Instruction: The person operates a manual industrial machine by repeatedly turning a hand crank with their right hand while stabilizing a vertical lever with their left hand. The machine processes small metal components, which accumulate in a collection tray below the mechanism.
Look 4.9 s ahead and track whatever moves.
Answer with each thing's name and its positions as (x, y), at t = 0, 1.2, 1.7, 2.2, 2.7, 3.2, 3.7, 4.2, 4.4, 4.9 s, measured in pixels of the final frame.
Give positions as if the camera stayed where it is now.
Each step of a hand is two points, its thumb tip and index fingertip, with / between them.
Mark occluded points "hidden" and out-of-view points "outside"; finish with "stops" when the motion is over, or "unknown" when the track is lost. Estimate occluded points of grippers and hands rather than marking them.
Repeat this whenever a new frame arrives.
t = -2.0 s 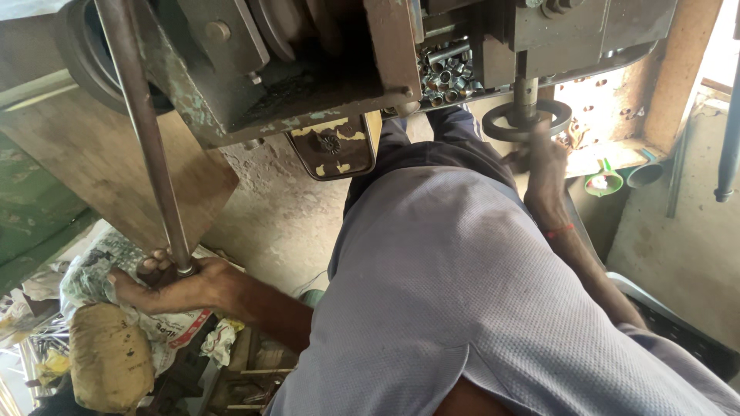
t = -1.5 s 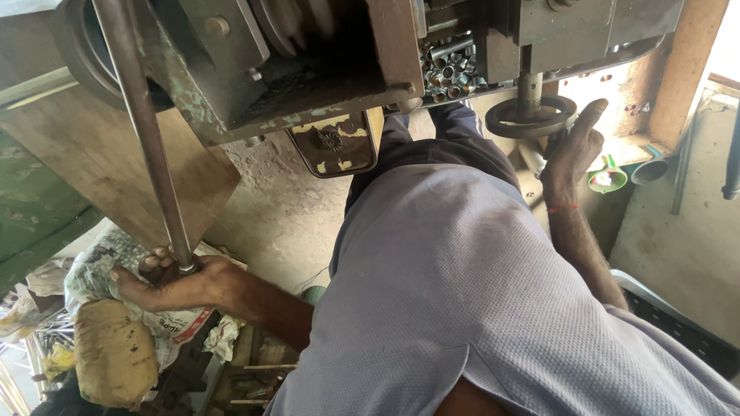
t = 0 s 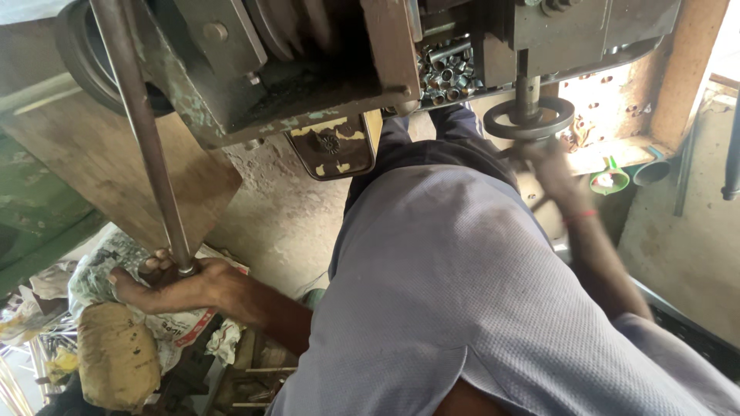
right hand: (520, 145)/(515, 136) (613, 103)/(571, 139) (554, 123)/(544, 126) (506, 121)/(512, 116) (494, 134)/(497, 132) (606, 103)/(557, 130) (575, 110)/(544, 135) (544, 147)/(529, 147) (495, 122)/(499, 123) (548, 136)/(539, 124)

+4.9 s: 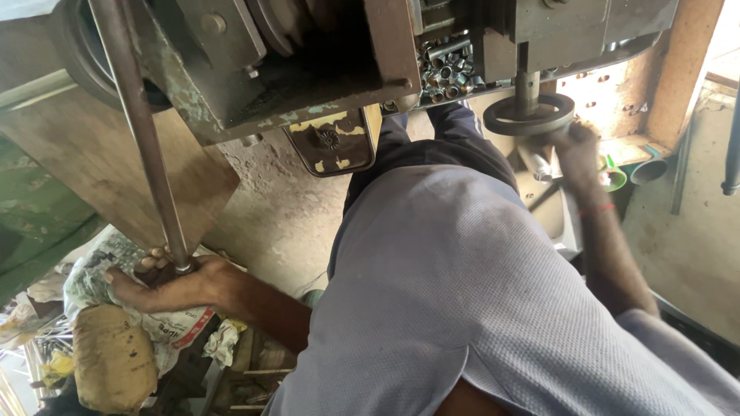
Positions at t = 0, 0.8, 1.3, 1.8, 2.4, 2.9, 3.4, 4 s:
left hand: (110, 282)/(107, 268) (113, 281)/(115, 269) (113, 283)/(115, 268) (117, 282)/(112, 263) (115, 282)/(113, 269) (113, 281)/(122, 270) (115, 283)/(121, 271) (114, 283)/(109, 266)
right hand: (547, 136)/(538, 124) (603, 104)/(549, 130) (484, 135)/(488, 138) (486, 135)/(492, 139) (541, 116)/(539, 106) (595, 107)/(547, 107) (608, 102)/(564, 139) (559, 130)/(542, 144)

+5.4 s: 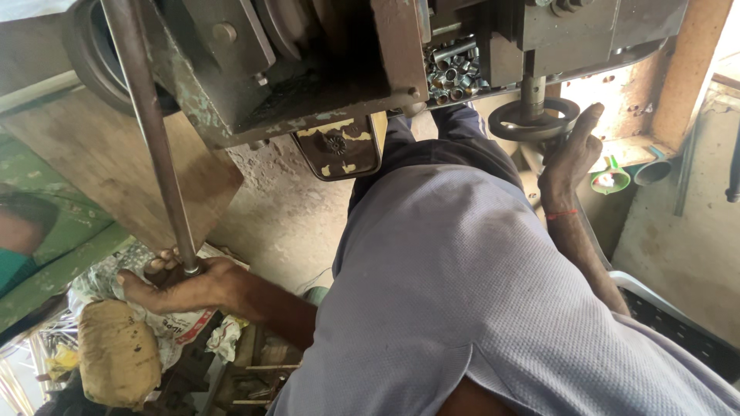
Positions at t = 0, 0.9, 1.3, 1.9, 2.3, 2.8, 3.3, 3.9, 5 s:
left hand: (120, 283)/(130, 273) (121, 284)/(119, 268) (128, 285)/(125, 265) (114, 279)/(130, 271) (117, 281)/(126, 270) (121, 280)/(123, 267) (121, 278)/(128, 267) (146, 292)/(132, 263) (116, 282)/(129, 272)
right hand: (602, 110)/(550, 123) (503, 132)/(510, 117) (490, 131)/(494, 127) (538, 117)/(542, 107) (577, 112)/(546, 110) (611, 109)/(564, 138) (493, 136)/(491, 139) (507, 120)/(509, 112) (603, 109)/(554, 125)

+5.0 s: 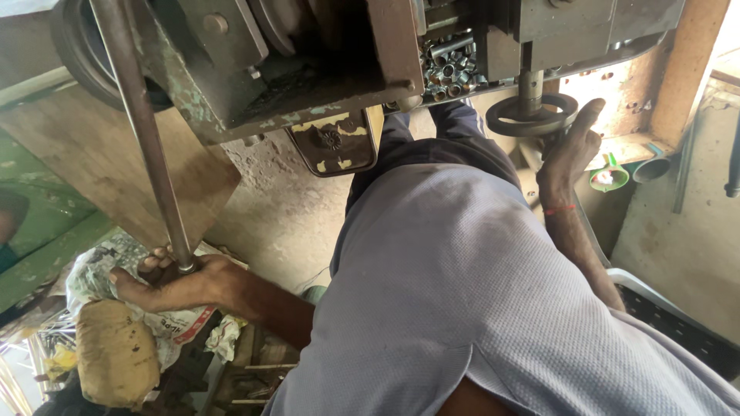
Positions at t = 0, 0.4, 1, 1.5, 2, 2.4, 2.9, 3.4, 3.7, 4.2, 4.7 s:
left hand: (111, 280)/(124, 269) (116, 280)/(119, 267) (115, 282)/(109, 264) (111, 279)/(107, 264) (109, 280)/(126, 269) (116, 280)/(129, 269) (118, 278)/(130, 267) (118, 280)/(116, 264) (128, 286)/(124, 261) (112, 279)/(122, 269) (114, 280)/(134, 270)
right hand: (602, 106)/(553, 123) (608, 101)/(564, 131) (535, 152)/(518, 154) (481, 146)/(484, 124) (525, 122)/(506, 137) (609, 106)/(558, 135) (580, 110)/(548, 129) (551, 144)/(536, 146) (523, 124)/(518, 113) (545, 115)/(542, 107) (595, 106)/(552, 112)

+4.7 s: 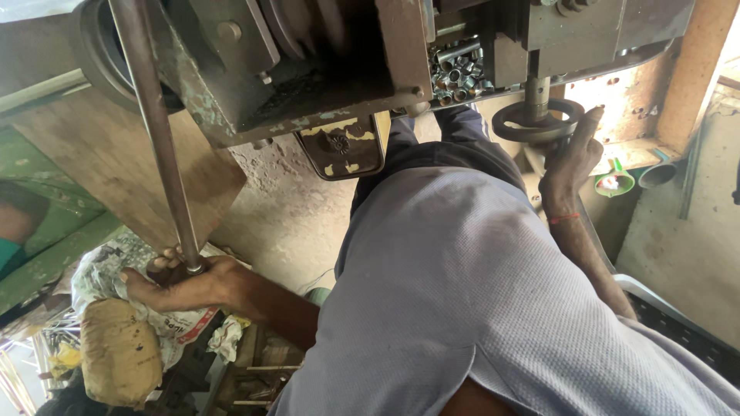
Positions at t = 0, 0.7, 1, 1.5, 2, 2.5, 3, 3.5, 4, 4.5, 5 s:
left hand: (120, 279)/(139, 270) (123, 277)/(139, 268) (119, 285)/(120, 269) (132, 290)/(132, 265) (122, 283)/(116, 267) (121, 281)/(120, 264) (122, 281)/(122, 267) (120, 285)/(116, 266) (131, 288)/(128, 265) (124, 281)/(119, 265) (122, 283)/(120, 264)
right hand: (599, 110)/(556, 115) (585, 116)/(548, 144) (509, 124)/(511, 126) (523, 126)/(522, 121) (556, 130)/(554, 116) (598, 111)/(551, 116) (618, 115)/(573, 141) (481, 128)/(483, 131) (498, 139)/(503, 123) (552, 136)/(544, 126) (591, 114)/(552, 111)

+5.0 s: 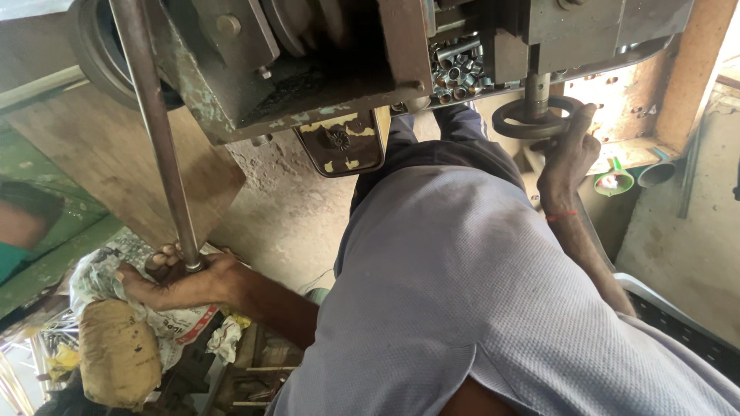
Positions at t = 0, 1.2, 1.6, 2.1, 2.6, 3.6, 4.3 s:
left hand: (121, 280)/(119, 262) (125, 276)/(118, 257) (141, 282)/(135, 253) (120, 276)/(119, 262) (119, 273)/(125, 263) (119, 274)/(123, 262) (124, 280)/(119, 263)
right hand: (592, 111)/(553, 109) (564, 134)/(548, 147) (533, 124)/(525, 113) (512, 118)/(507, 111) (611, 106)/(555, 130) (554, 130)/(543, 129) (518, 149)/(515, 144)

